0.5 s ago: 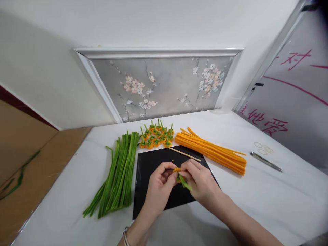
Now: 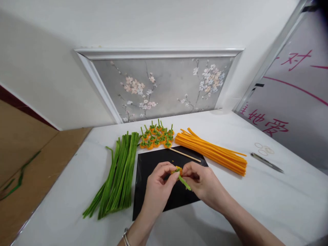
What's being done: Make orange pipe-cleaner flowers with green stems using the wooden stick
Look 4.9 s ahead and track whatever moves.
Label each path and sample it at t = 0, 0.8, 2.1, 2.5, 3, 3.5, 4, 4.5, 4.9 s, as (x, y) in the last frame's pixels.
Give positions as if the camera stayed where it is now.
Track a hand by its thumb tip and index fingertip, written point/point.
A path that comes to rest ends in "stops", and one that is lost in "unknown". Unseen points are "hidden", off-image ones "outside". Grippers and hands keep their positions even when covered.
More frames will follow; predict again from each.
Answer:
left hand: (177, 173)/(178, 172) (175, 173)/(177, 177) (174, 172)/(176, 177) (174, 175)/(177, 179) (172, 174)/(175, 176) (173, 174)/(177, 177) (173, 174)/(177, 177) (175, 173)/(179, 177) (173, 171)/(174, 176)
right hand: (184, 179)/(183, 179) (181, 173)/(181, 173) (184, 175)/(179, 179) (185, 175)/(178, 178) (186, 172)/(182, 174) (184, 177)/(181, 182) (185, 175)/(183, 183) (186, 172)/(185, 179) (182, 172)/(182, 177)

